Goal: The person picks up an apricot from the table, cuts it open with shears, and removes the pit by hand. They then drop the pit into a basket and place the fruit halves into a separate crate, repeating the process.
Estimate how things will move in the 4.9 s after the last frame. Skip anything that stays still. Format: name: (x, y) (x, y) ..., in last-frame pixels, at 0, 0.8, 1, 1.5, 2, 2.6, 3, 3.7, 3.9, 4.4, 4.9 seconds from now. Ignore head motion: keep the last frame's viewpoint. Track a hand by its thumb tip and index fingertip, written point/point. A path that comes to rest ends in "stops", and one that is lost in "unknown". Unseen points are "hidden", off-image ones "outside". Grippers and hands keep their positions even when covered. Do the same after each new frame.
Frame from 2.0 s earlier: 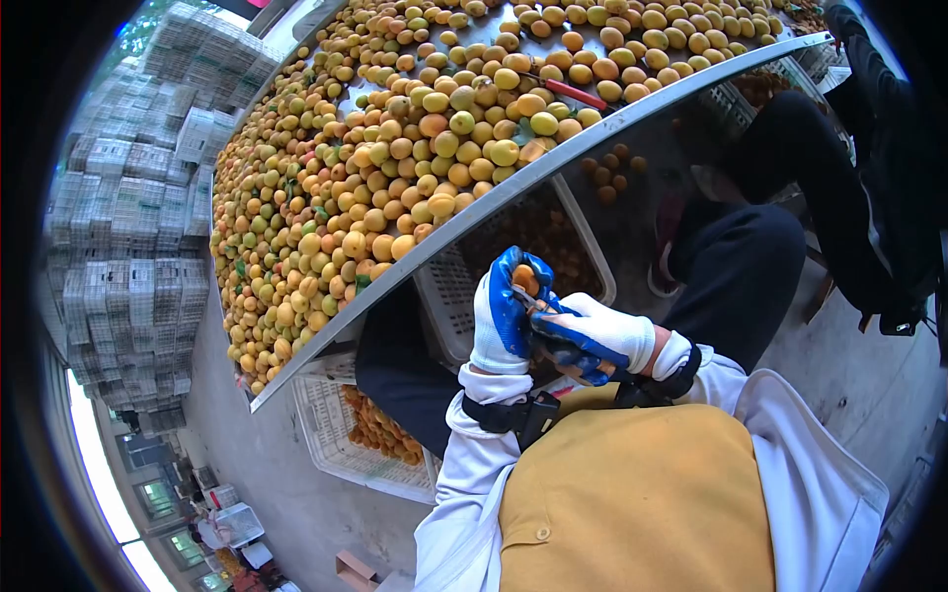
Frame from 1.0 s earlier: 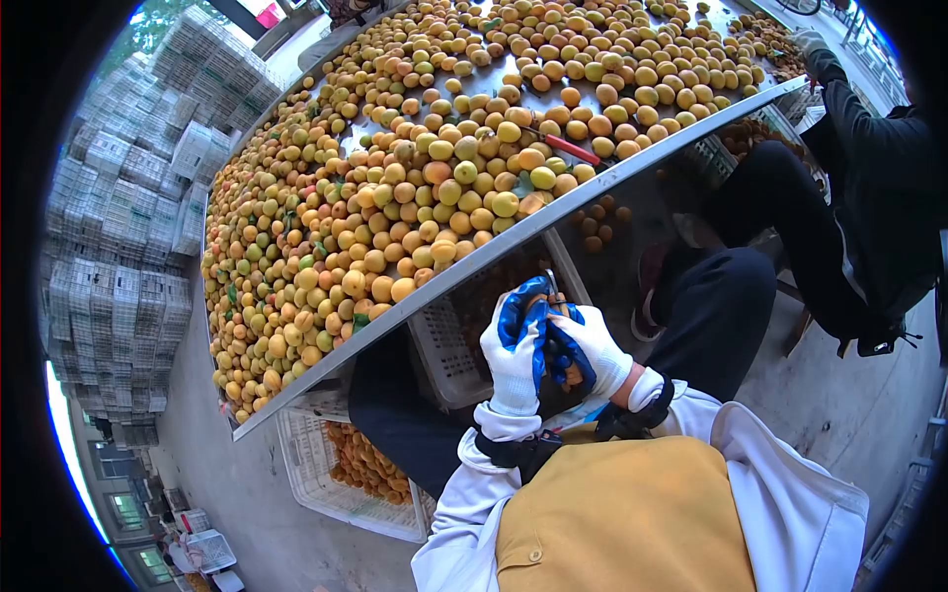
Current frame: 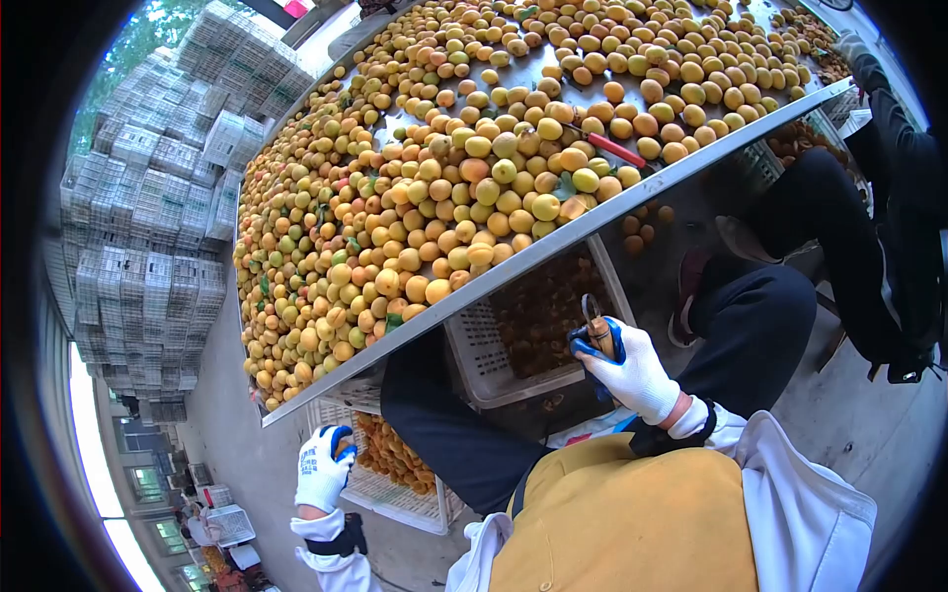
wooden-handled pitting tool: (597, 329) (612, 308) (610, 305) (595, 320) (586, 336) (568, 351) (569, 361) (567, 375) (565, 366) (579, 322) (655, 109)
apricot half: hidden hidden hidden (474, 250) (511, 312) (543, 332) (548, 336) (534, 343) (521, 318) (441, 338) hidden
left hand: (350, 447)/(345, 431) (478, 182)/(485, 159) (462, 225)/(480, 206) (463, 255)/(470, 224) (494, 295)/(521, 293) (512, 299)/(552, 314) (526, 297)/(562, 326) (527, 292)/(538, 343) (495, 277)/(528, 304) (410, 315)/(435, 314) (352, 438)/(354, 444)
right hand: (577, 353)/(583, 344) (592, 329)/(595, 323) (590, 324)/(592, 319) (576, 341)/(578, 335) (570, 363)/(576, 353) (560, 372)/(563, 361) (560, 379)/(559, 378) (564, 389)/(552, 378) (566, 386)/(562, 392) (568, 346)/(577, 324) (658, 132)/(662, 103)

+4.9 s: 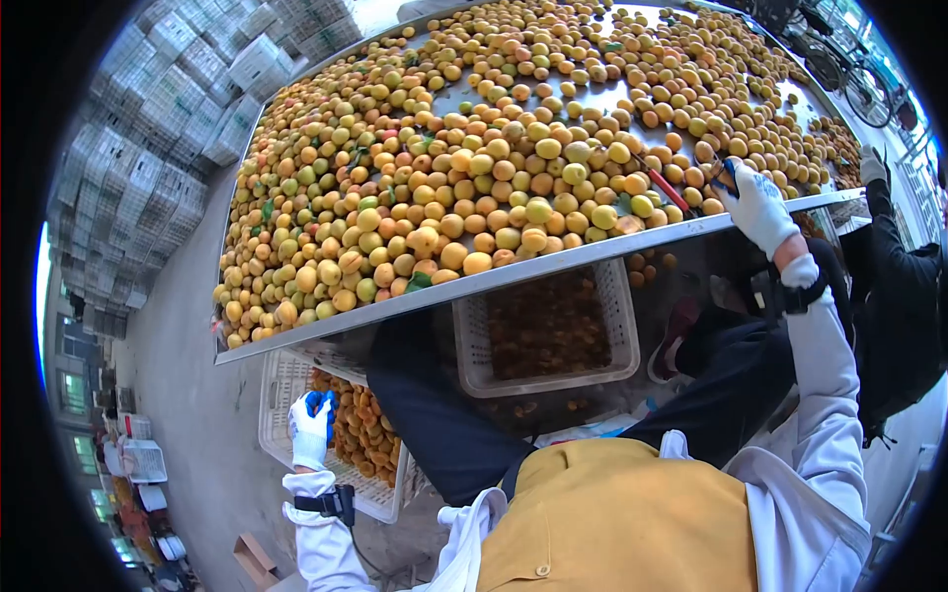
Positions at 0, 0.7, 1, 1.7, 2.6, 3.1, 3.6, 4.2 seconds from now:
wooden-handled pitting tool: (721, 169) hidden hidden hidden (667, 157) (582, 314) (580, 316) (585, 347)
apricot half: hidden hidden hidden (454, 261) (509, 287) (525, 297) (544, 299) (548, 310)
left hand: (332, 398)/(331, 405) (436, 261)/(420, 253) (450, 280)/(430, 272) (465, 274)/(457, 252) (474, 272)/(519, 260) (487, 273)/(525, 268) (505, 274)/(550, 270) (519, 267)/(557, 290)
right hand: (719, 187)/(728, 166) (662, 202)/(671, 190) (664, 208)/(671, 196) (680, 188)/(685, 170) (677, 169)/(684, 150) (585, 336)/(586, 323) (573, 341)/(564, 307) (579, 366)/(575, 361)

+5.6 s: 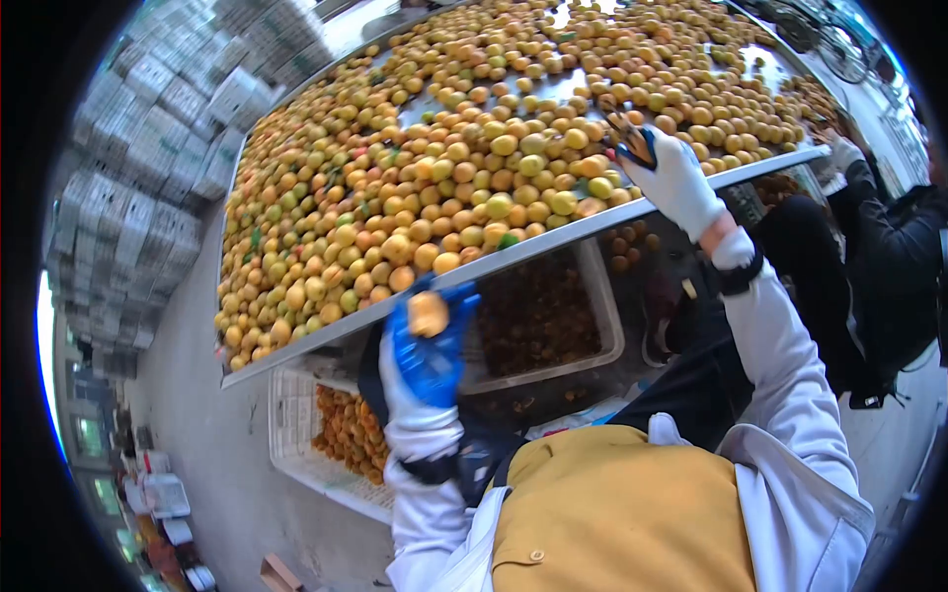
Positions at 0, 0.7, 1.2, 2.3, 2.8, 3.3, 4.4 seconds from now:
wooden-handled pitting tool: (630, 136) hidden hidden (671, 159) stops
red-handled shears: hidden (612, 158) (618, 128) (670, 339) (641, 346) (621, 301) (563, 305)
orange-yellow apricot: hidden hidden (397, 241) (634, 288) (620, 318) (615, 262) (555, 277)
left hand: (394, 304)/(424, 280) (349, 308)/(330, 288) (403, 258)/(390, 226) (634, 338)/(638, 228) (610, 357)/(632, 261) (604, 273)/(620, 244) (551, 270)/(566, 262)
right hand: (621, 157)/(633, 143) (626, 167)/(624, 157) (637, 155)/(631, 130) (675, 382)/(674, 362) (638, 383)/(645, 373) (606, 324)/(606, 308) (570, 311)/(555, 331)

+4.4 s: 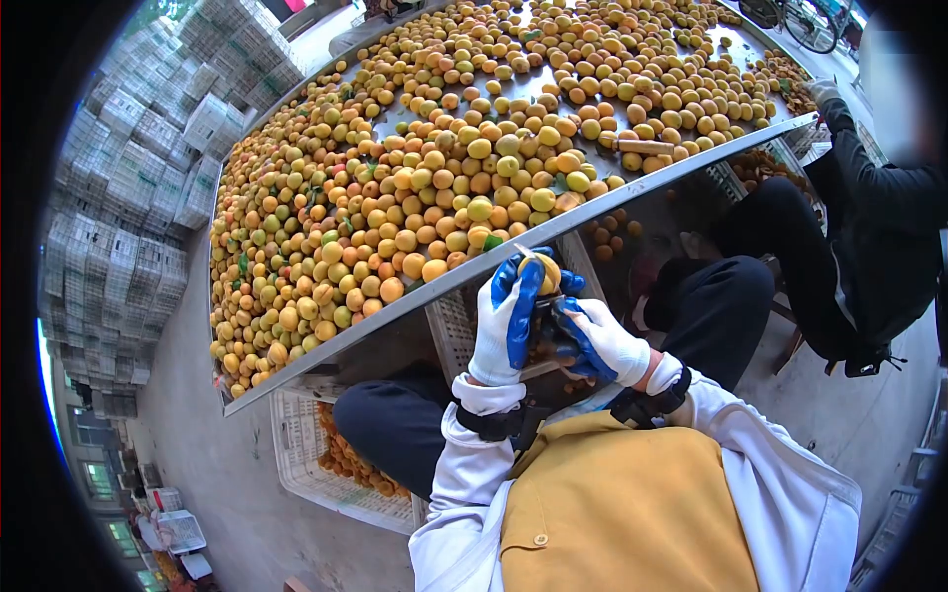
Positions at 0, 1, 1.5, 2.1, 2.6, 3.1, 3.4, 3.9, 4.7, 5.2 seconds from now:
red-handled shears: (551, 300) (562, 297) (561, 300) (581, 298) (584, 245) (590, 245) (604, 243) (612, 257) (610, 257) (580, 291)
orange-yellow apricot: (541, 274) (547, 279) (549, 276) (550, 270) hidden hidden hidden hidden (539, 252) (544, 258)
left hand: (536, 268)/(550, 258) (558, 269)/(560, 279) (546, 273)/(560, 263) (551, 270)/(557, 249) (575, 285)/(552, 253) (593, 293)/(558, 257) (587, 265)/(565, 246) (584, 282)/(565, 256) (539, 275)/(525, 231) (538, 274)/(526, 230)
right hand: (558, 305)/(546, 326) (559, 306)/(551, 317) (555, 315)/(545, 315) (573, 310)/(568, 300) (571, 256)/(553, 256) (574, 252)/(562, 256) (580, 246)/(577, 241) (595, 257)/(602, 251) (602, 263)/(592, 265) (575, 314)/(577, 301)

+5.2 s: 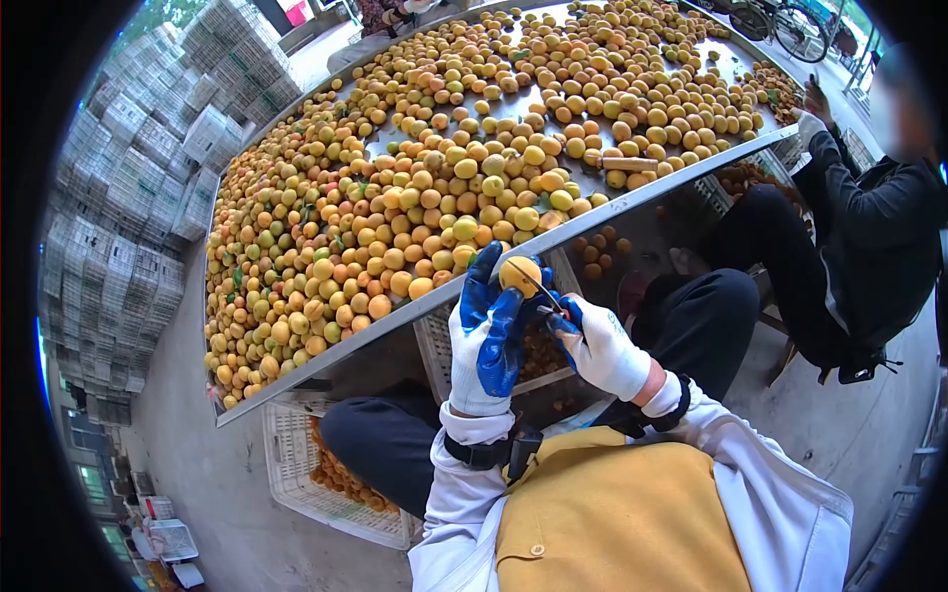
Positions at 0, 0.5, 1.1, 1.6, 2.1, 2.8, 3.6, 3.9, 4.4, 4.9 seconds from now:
red-handled shears: (557, 308) (555, 308) (552, 313) (555, 321) (591, 270) (565, 279) (575, 268) (545, 284) (557, 240) (562, 262)
orange-yellow apricot: (520, 275) (523, 277) (522, 291) (519, 293) (504, 293) (549, 320) (485, 290) (491, 298) (513, 321) (330, 322)
left hand: (512, 291)/(503, 248) (524, 297)/(477, 246) (526, 303)/(532, 279) (539, 306)/(522, 280) (522, 301)/(501, 271) (571, 333)/(547, 291) (453, 285)/(481, 261) (466, 294)/(493, 271) (489, 299)/(508, 285) (306, 295)/(312, 286)
right hand: (552, 330)/(554, 318) (548, 332)/(559, 314) (547, 339)/(547, 323) (543, 336)/(536, 336) (573, 282)/(563, 287) (554, 299)/(540, 286) (554, 291)/(548, 269) (516, 322)/(522, 286) (535, 256)/(527, 248) (537, 275)/(540, 274)

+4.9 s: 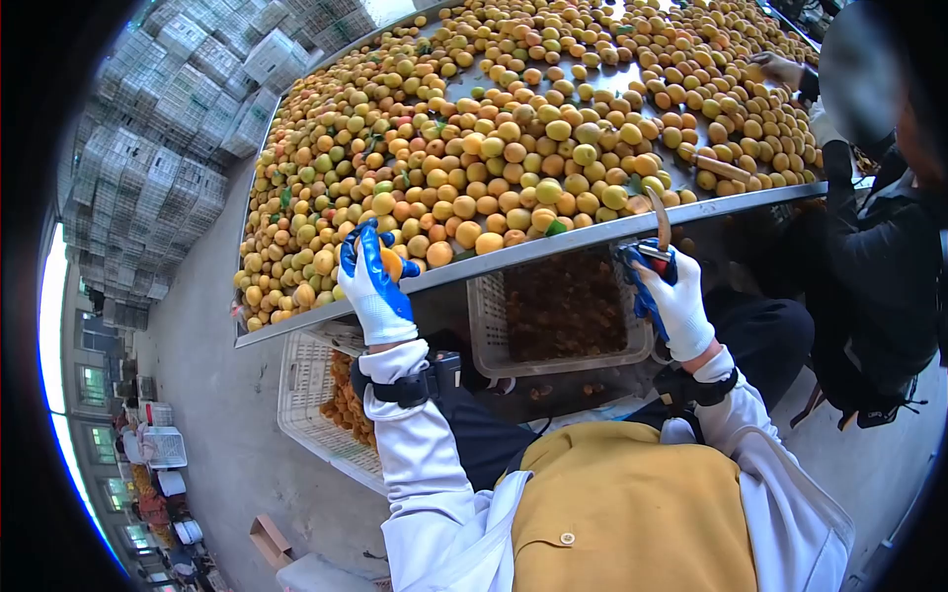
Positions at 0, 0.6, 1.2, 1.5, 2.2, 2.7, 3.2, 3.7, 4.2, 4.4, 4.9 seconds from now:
red-handled shears: (656, 255) (639, 255) (626, 254) (612, 283) (600, 314) (603, 308) (609, 302) (615, 297) (612, 310) (612, 311) (640, 297)
yellow apricot: hidden hidden hidden (522, 234) (549, 269) (580, 271) (603, 272) (602, 265) (594, 268) (608, 276) (584, 267)
left hand: (368, 229)/(376, 220) (284, 318)/(277, 312) (469, 243)/(476, 217) (535, 258)/(520, 207) (568, 300)/(542, 221) (597, 296)/(562, 220) (592, 257)/(604, 250) (603, 267)/(611, 256) (609, 261)/(611, 272) (600, 265)/(610, 274) (590, 262)/(591, 253)
right hand: (629, 261)/(630, 261) (616, 265)/(614, 262) (620, 273)/(618, 260) (600, 306)/(601, 292) (593, 342)/(602, 332) (591, 328)/(594, 317) (594, 316)/(600, 304) (599, 315)/(601, 301) (596, 318)/(591, 326) (605, 314)/(597, 330) (629, 303)/(620, 301)

